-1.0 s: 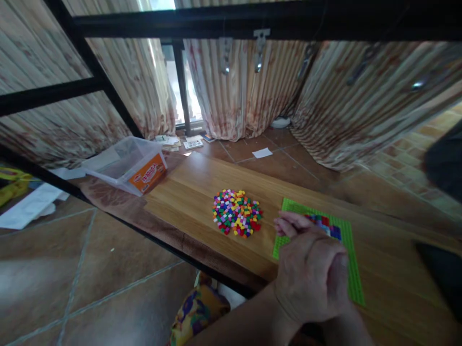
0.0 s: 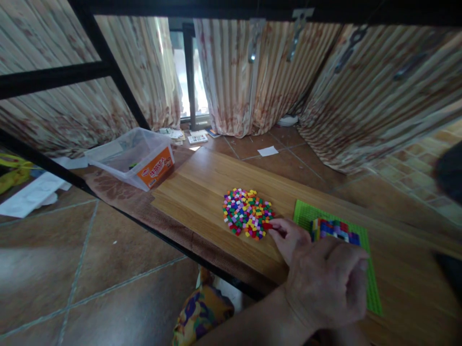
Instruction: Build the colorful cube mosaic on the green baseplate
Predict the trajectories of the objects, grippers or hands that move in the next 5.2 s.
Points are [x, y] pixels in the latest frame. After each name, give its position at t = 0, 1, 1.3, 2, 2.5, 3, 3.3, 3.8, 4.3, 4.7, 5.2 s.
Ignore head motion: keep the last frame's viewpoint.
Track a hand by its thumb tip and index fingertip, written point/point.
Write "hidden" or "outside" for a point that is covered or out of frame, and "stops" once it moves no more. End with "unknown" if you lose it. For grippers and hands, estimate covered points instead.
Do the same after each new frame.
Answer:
small red cube: [267, 226] [294, 220] [381, 230] [365, 233] [355, 226] [354, 226] [352, 227] [348, 229] [351, 230] stops
small green cube: hidden hidden hidden hidden hidden hidden hidden hidden hidden [271, 218] [280, 210]
left hand: [365, 266]/[370, 263] [346, 250]/[360, 248] [321, 233]/[328, 228] [329, 249]/[333, 240] [322, 256]/[325, 233] [321, 256]/[323, 232] [321, 253]/[327, 233] [327, 258]/[332, 236] [330, 236]/[335, 223] [247, 185]/[246, 184] [254, 188]/[253, 185]
right hand: [268, 226]/[267, 226] [303, 225]/[293, 218] [373, 231]/[376, 226] [368, 236]/[359, 230] [363, 229]/[348, 216] [358, 227]/[342, 219] [356, 228]/[342, 222] [347, 230]/[340, 221] [348, 218]/[343, 213] [275, 222]/[268, 218] [288, 215]/[277, 209]

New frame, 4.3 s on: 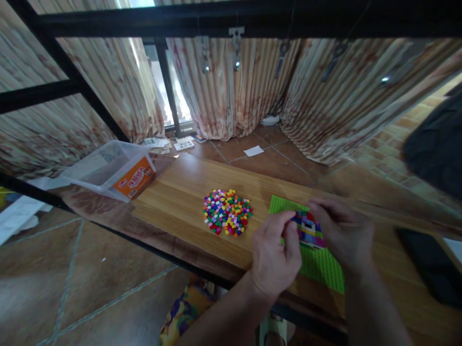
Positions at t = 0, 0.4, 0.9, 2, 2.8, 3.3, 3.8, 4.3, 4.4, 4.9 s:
small green cube: hidden [249, 215] [253, 206] [316, 219] stops
left hand: [290, 224]/[295, 212] [213, 186]/[214, 185] [221, 188]/[221, 185] [254, 199]/[255, 196] [253, 199]/[254, 197] [256, 201]/[255, 197] [241, 195]/[240, 192] [216, 189]/[215, 186] [213, 189]/[213, 186] [209, 189]/[209, 187]
right hand: [310, 206]/[307, 202] [252, 218]/[246, 215] [260, 210]/[252, 206] [318, 218]/[313, 218] [320, 217]/[316, 217] [314, 214]/[315, 219] [343, 207]/[341, 214] [252, 225]/[246, 225] [251, 224]/[245, 225] [247, 229]/[242, 228]

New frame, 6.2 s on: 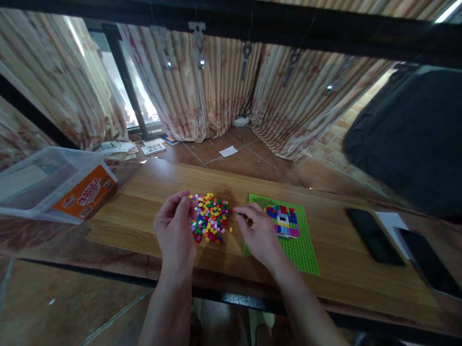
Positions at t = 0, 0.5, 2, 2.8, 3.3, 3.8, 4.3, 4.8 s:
small green cube: [233, 211] [297, 211] [297, 215] [286, 213] [283, 211] [279, 210] stops
small red cube: hidden hidden hidden hidden hidden [222, 225] [256, 205] [274, 205]
left hand: [192, 198]/[190, 195] [205, 200]/[202, 195] [209, 201]/[209, 197] [209, 201]/[209, 198] [190, 198]/[190, 194] [186, 198]/[184, 194] [193, 198]/[191, 195] [201, 199]/[199, 196]
right hand: [239, 216]/[232, 213] [296, 208]/[296, 211] [296, 213]/[295, 215] [286, 211]/[290, 219] [260, 213]/[259, 215] [225, 225]/[219, 227] [260, 207]/[254, 204] [276, 204]/[270, 204]

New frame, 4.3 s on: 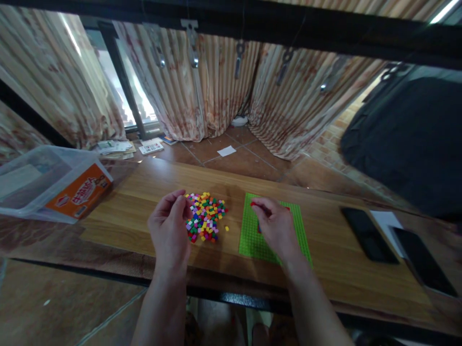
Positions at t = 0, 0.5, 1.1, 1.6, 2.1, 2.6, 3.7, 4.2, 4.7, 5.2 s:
small red cube: [253, 204] [271, 204] [270, 205] [273, 205] [275, 209] stops
left hand: [188, 197]/[186, 194] [196, 197]/[195, 195] [194, 198]/[193, 195] [208, 200]/[207, 197] [255, 222]/[252, 211] [266, 245]/[269, 228] [199, 206]/[204, 203] [202, 207]/[207, 204] [201, 207]/[206, 205] [205, 209]/[209, 209]
right hand: [256, 206]/[250, 203] [273, 203]/[267, 204] [272, 205]/[268, 205] [272, 206]/[271, 203] [311, 196]/[304, 201] [295, 207]/[285, 211] [292, 208]/[283, 216] stops

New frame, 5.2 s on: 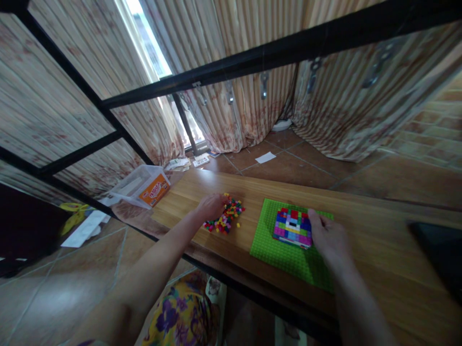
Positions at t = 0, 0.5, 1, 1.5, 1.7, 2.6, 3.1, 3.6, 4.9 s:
small yellow cube: [224, 202] [233, 201] [276, 211] [284, 211] stops
left hand: [224, 206]/[228, 207] [232, 202]/[233, 200] [274, 210]/[277, 212] [281, 211]/[285, 211] [282, 213]/[284, 209] [286, 208]/[286, 206] [234, 201]/[238, 199] [210, 209]/[213, 205] [242, 221]/[244, 227]

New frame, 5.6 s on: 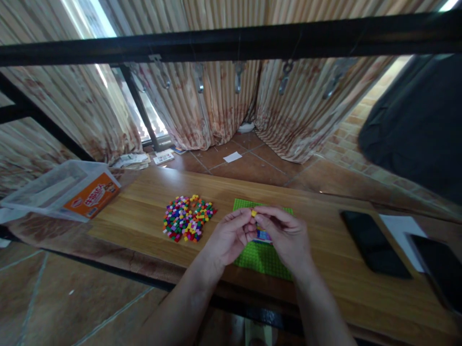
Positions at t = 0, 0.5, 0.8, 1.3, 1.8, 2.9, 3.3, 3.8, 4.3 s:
small yellow cube: [253, 213] [273, 209] [279, 214] [274, 215] [273, 215] [273, 217] [273, 217] [273, 217] hidden
small yellow cube: hidden hidden hidden hidden hidden hidden hidden [201, 213] [238, 216]
left hand: [254, 214]/[254, 216] [258, 209]/[261, 218] [247, 215]/[248, 210] [248, 224]/[251, 216] [249, 223]/[254, 217] [193, 215]/[199, 215] [195, 223]/[203, 223] [198, 222]/[202, 224] [236, 219]/[237, 216]
right hand: [257, 217]/[253, 212] [278, 210]/[272, 210] [281, 213]/[279, 213] [275, 213]/[271, 214] [270, 213]/[272, 211] [289, 209]/[288, 211] [285, 209]/[283, 210] [283, 208]/[282, 209] [241, 223]/[240, 215]

